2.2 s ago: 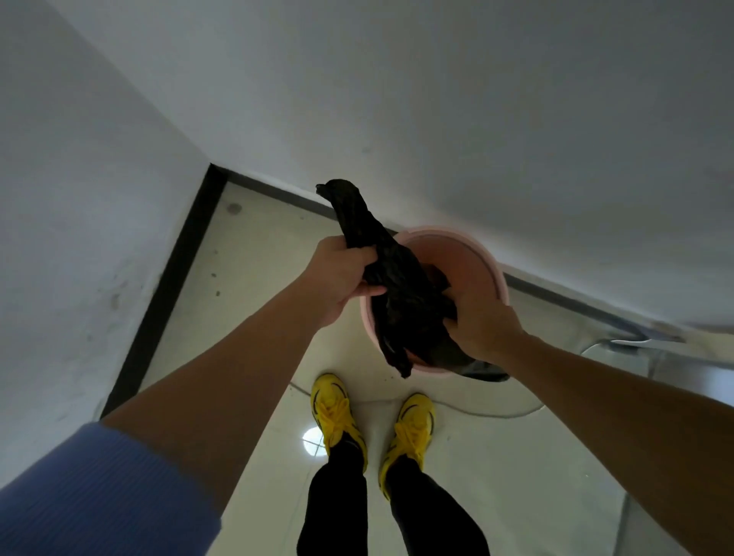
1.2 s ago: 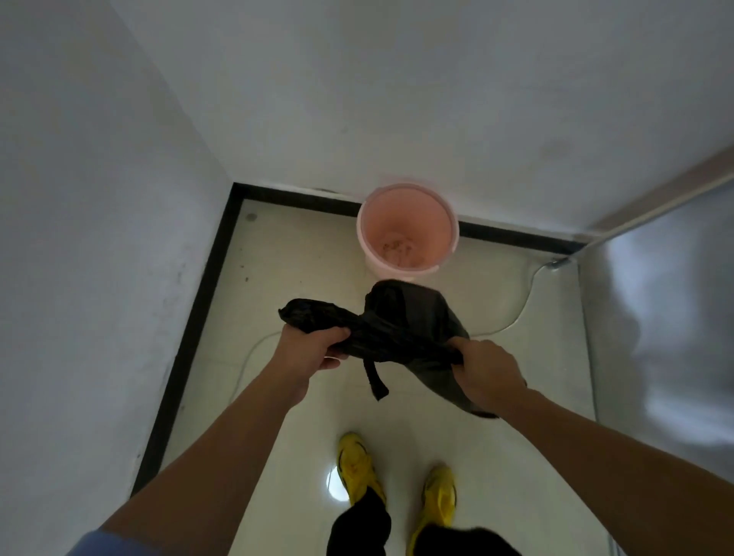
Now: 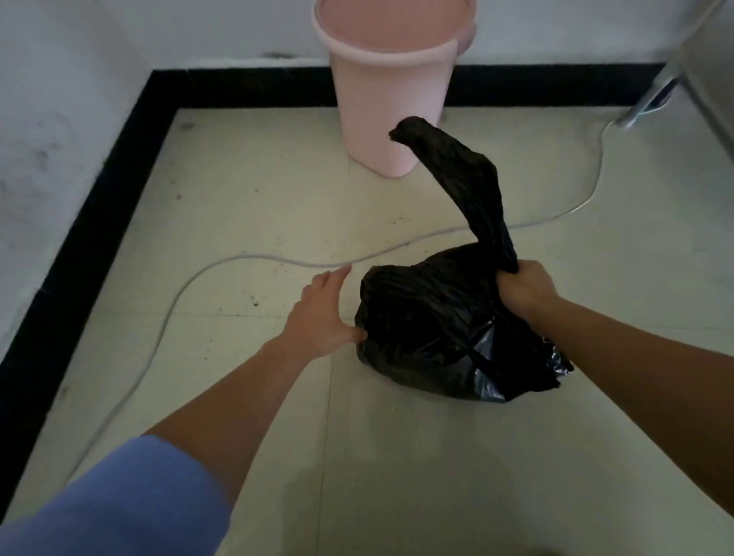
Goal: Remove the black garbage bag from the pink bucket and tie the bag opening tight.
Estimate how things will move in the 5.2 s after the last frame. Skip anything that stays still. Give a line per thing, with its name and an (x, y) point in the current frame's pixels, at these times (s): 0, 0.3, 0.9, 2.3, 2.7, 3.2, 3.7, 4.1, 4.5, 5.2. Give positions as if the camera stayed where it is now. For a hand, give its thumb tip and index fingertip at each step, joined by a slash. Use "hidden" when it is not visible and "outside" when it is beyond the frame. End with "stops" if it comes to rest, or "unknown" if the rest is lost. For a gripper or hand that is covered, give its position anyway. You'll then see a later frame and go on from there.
black garbage bag: (453, 327) (467, 323) (404, 318) (399, 331) (400, 340) (403, 338) (407, 350) (400, 352) stops
left hand: (368, 336)/(347, 265) (427, 311)/(422, 297) (316, 264)/(329, 267) (330, 262)/(344, 265) (330, 251)/(336, 289) (349, 244)/(350, 289) (375, 277)/(361, 291) (386, 297)/(386, 296) (362, 282)/(376, 286) (341, 253)/(353, 256)
right hand: (498, 272)/(492, 278) (503, 245)/(506, 250) (472, 287)/(464, 290) (417, 252)/(414, 254) (426, 211)/(400, 231) (452, 243)/(445, 244) (398, 260)/(389, 266) (425, 228)/(414, 240) (406, 252)/(413, 271) (442, 230)/(425, 257)

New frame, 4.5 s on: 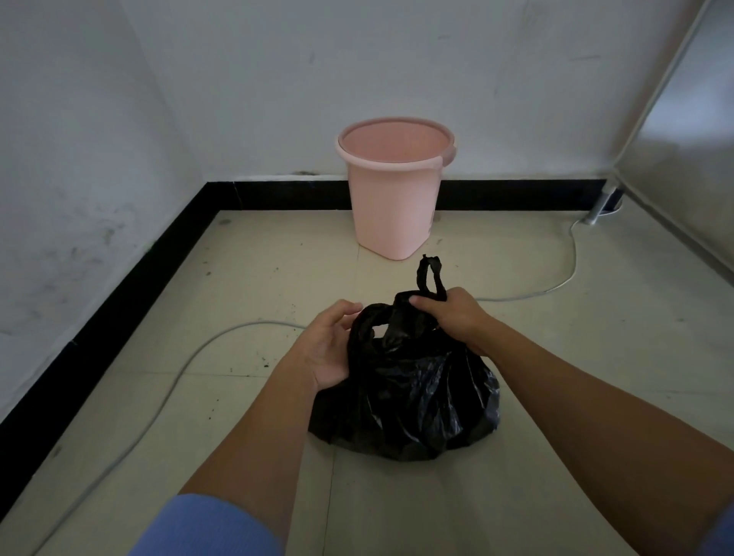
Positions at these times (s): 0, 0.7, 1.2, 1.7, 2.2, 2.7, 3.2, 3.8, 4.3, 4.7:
black garbage bag: (407, 395) (404, 392) (397, 391) (407, 397) (404, 380) (399, 351) (407, 387) (408, 418) (397, 412) (397, 407)
left hand: (373, 315)/(385, 323) (355, 293)/(364, 297) (295, 327)/(304, 329) (396, 377)/(369, 383) (396, 347)/(389, 357) (362, 348)/(345, 358) (348, 316)/(345, 317) (348, 307)/(335, 319) (321, 300)/(319, 293) (397, 347)/(395, 337)
right hand: (409, 298)/(417, 318) (440, 281)/(427, 306) (499, 310)/(501, 309) (440, 310)/(449, 329) (431, 294)/(427, 310) (439, 269)/(427, 287) (421, 314)/(428, 325) (379, 336)/(397, 356) (405, 333)/(417, 351) (407, 294)/(396, 320)

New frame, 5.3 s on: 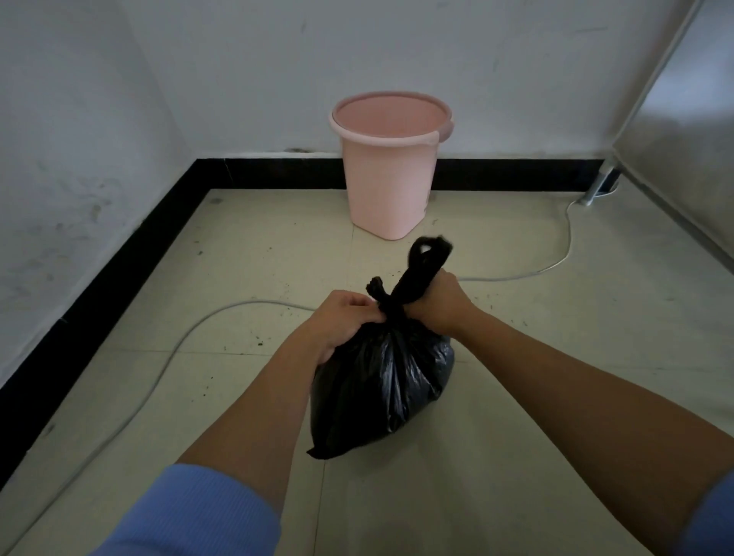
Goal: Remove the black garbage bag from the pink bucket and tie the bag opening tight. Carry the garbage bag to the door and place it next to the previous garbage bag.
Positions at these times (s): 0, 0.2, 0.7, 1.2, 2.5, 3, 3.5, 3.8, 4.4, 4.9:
black garbage bag: (378, 381) (386, 380) (379, 389) (392, 395) (388, 346) (373, 310) (358, 181) hidden hidden hidden
left hand: (383, 319)/(385, 320) (393, 315)/(394, 320) (365, 332)/(370, 338) (368, 334)/(377, 329) (335, 307)/(330, 311) (277, 435)/(280, 437) outside unknown
right hand: (399, 305)/(409, 300) (410, 292)/(415, 292) (446, 272)/(451, 291) (445, 276)/(433, 299) (478, 262)/(466, 283) (442, 268)/(438, 275) (368, 75)/(397, 93) unknown

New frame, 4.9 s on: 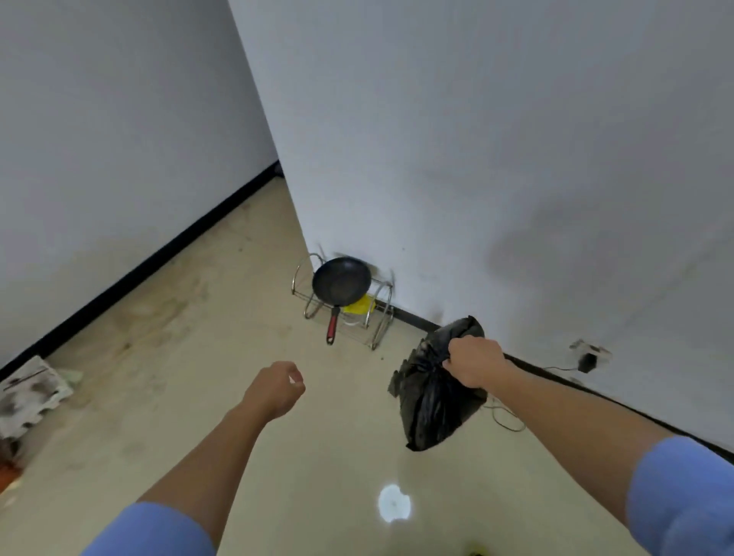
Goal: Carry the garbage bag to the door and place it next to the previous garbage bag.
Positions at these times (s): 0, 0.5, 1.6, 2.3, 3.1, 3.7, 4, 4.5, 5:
black garbage bag: (438, 387) (240, 295) (185, 157) (231, 116) (264, 115) (271, 158) (274, 168) stops
left hand: (298, 386)/(301, 387) (137, 298)/(140, 301) (121, 142)/(126, 146) (187, 106)/(189, 109) (239, 113)/(240, 116) (256, 162)/(257, 164) (256, 166)/(257, 169) (252, 128)/(253, 131) (231, 89)/(232, 93)
right hand: (442, 359)/(456, 362) (235, 258)/(250, 259) (191, 136)/(195, 136) (239, 103)/(244, 108) (268, 115)/(268, 115) (275, 158)/(274, 157) (277, 166)/(278, 168) (273, 128)/(276, 132) (251, 83)/(253, 84)

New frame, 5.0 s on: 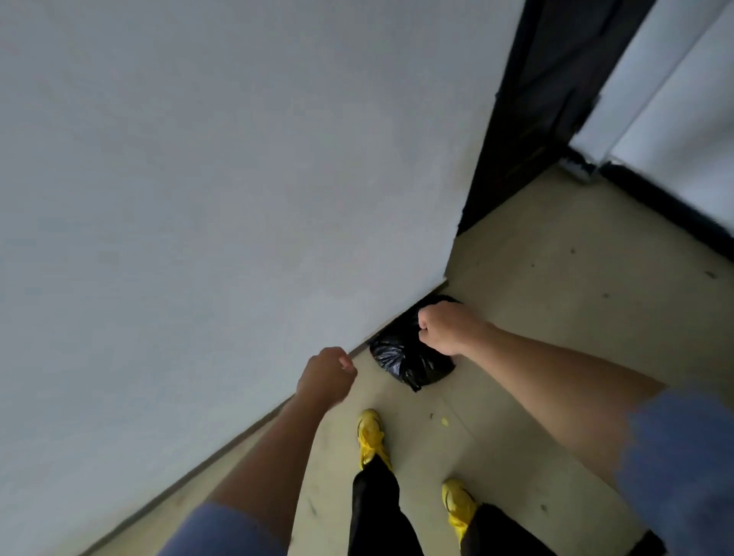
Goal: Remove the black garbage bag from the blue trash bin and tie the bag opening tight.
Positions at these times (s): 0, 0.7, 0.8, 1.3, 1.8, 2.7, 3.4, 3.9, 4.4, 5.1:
left hand: (350, 365)/(351, 367) outside outside unknown
right hand: (425, 329)/(433, 336) outside outside unknown

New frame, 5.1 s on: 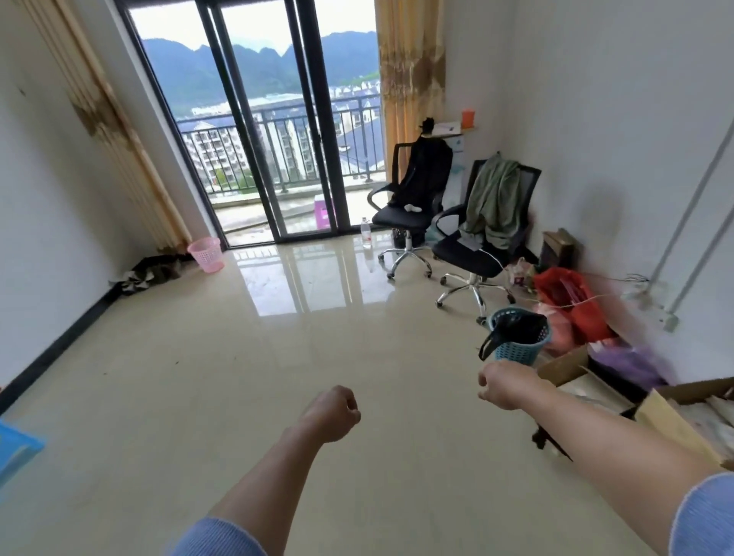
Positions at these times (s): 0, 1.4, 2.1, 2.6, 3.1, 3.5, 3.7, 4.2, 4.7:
black garbage bag with loose handles: (516, 329) (516, 329) (516, 329) (519, 327) (527, 318) (531, 312) (528, 315) (519, 309) (503, 285)
left hand: (356, 414)/(355, 417) (446, 241)/(446, 241) (498, 276)/(502, 282) (500, 319)/(518, 328) (511, 318)/(512, 321) (522, 308)/(523, 306) (516, 307)/(517, 305) (506, 297)/(508, 300) (497, 272)/(491, 274)
right hand: (476, 393)/(481, 386) (495, 264)/(494, 267) (517, 301)/(515, 306) (495, 332)/(511, 339) (538, 324)/(536, 321) (539, 329)/(548, 335) (516, 334)/(516, 328) (525, 322)/(521, 322) (511, 303)/(503, 302)

